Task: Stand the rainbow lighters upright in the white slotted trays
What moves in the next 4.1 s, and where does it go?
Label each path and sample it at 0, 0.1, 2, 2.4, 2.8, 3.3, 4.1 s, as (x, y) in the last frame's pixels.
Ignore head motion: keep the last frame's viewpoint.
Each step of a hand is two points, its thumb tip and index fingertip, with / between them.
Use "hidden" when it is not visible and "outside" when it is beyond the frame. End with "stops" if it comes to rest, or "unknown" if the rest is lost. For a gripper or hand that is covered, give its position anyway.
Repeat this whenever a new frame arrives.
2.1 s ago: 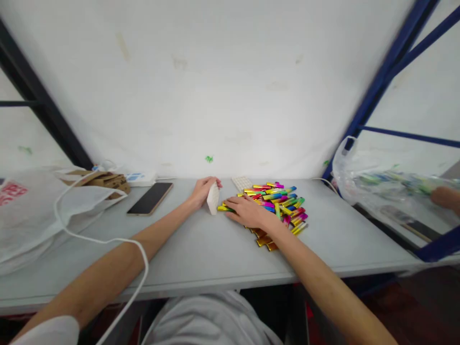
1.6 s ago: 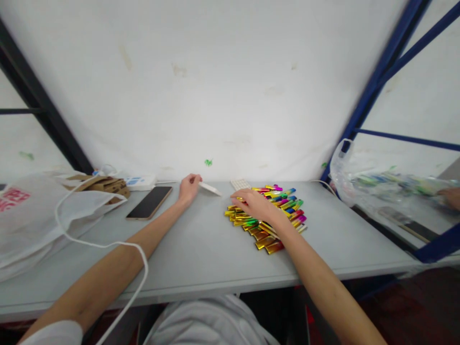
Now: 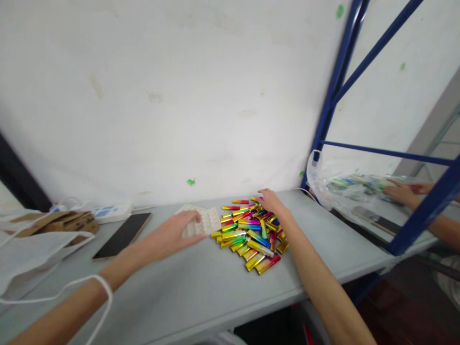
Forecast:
white slotted tray: (203, 222) (202, 241) (215, 230) (215, 229) (214, 231) stops
magenta and gold lighter: hidden hidden (244, 200) (242, 199) (241, 199) (212, 216) (204, 219)
left hand: (204, 236)/(202, 225) (201, 251)/(202, 239) (215, 239)/(211, 226) (210, 244)/(206, 225) stops
right hand: (257, 197)/(257, 195) (256, 199)/(256, 198) (234, 195)/(241, 208) (234, 196)/(242, 207) (233, 195)/(240, 206) (204, 217)/(213, 223) (199, 225)/(206, 222)

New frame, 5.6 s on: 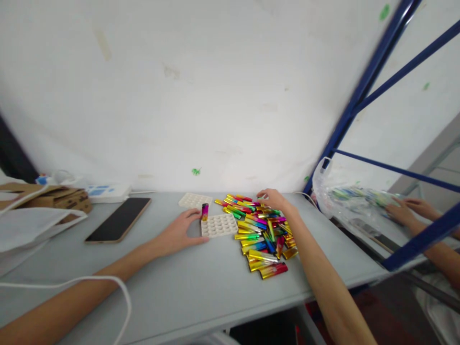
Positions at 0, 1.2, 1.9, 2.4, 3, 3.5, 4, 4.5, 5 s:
green and gold lighter: hidden (244, 194) (230, 208) (227, 211) (220, 210) (208, 217) (204, 216) stops
right hand: (257, 200)/(256, 198) (244, 184)/(239, 184) (223, 203)/(227, 215) (221, 207)/(228, 217) (214, 210)/(217, 214) (209, 215)/(215, 221) (210, 217)/(213, 219) (247, 198)/(253, 206) (252, 234)/(249, 230)

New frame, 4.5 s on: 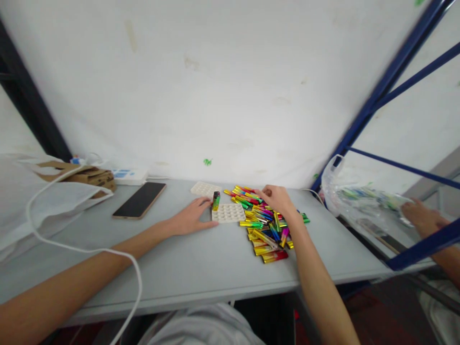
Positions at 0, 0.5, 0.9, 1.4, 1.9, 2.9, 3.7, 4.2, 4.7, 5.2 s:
green and gold lighter: hidden hidden hidden (245, 181) (237, 187) (232, 198) (222, 206) (214, 210) stops
right hand: (256, 191)/(261, 199) (258, 225)/(256, 221) (256, 220)/(255, 222) (253, 169)/(250, 180) (234, 178)/(235, 188) (228, 189)/(233, 204) (218, 200)/(229, 205) (212, 206)/(222, 207) (251, 180)/(256, 196) (258, 219)/(259, 216)

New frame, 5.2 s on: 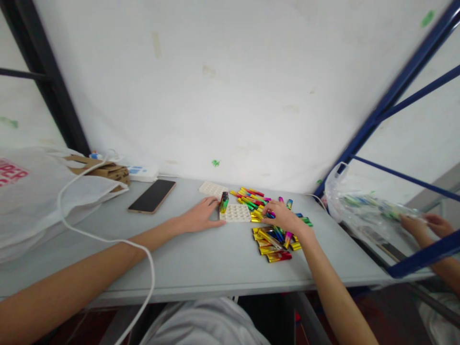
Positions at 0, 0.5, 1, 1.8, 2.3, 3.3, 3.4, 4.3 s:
silver and gold lighter: hidden (245, 194) (241, 198) (240, 200) (237, 200) (225, 210) stops
right hand: (262, 219)/(263, 217) (252, 193)/(253, 194) (240, 186)/(240, 197) (232, 197)/(242, 209) (230, 199)/(234, 205) (227, 208)/(231, 206) (234, 204)/(236, 204) (251, 200)/(251, 202)

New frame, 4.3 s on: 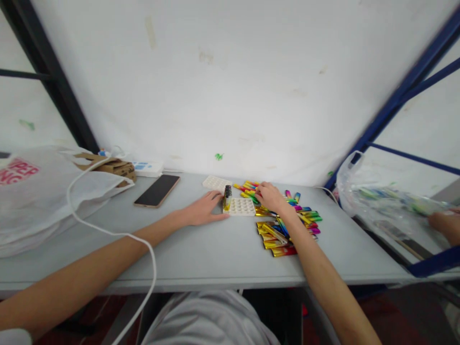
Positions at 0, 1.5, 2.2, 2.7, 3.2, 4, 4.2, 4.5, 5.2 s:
green and gold lighter: hidden hidden (248, 192) (243, 191) (229, 205) (226, 205) (226, 205) (226, 205) (222, 205)
blue and gold lighter: hidden hidden hidden hidden hidden (268, 204) (268, 201) (267, 183) (262, 184)

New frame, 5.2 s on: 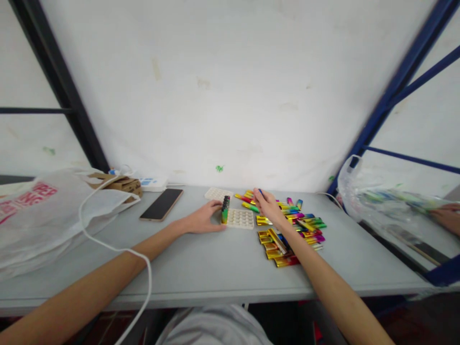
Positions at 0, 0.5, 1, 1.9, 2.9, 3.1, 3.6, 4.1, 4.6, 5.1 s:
blue and gold lighter: (261, 194) (262, 197) (260, 199) (239, 207) stops
magenta and gold lighter: hidden hidden hidden hidden (272, 208) (271, 205) (264, 196) (262, 197) (263, 197) (259, 198)
right hand: (253, 189)/(257, 202) (253, 193)/(259, 205) (252, 194)/(257, 205) (237, 208)/(242, 212) (268, 216)/(268, 213) (265, 210)/(267, 209) (262, 188)/(260, 200) (253, 191)/(259, 204) (256, 193)/(262, 205) (253, 195)/(259, 205)

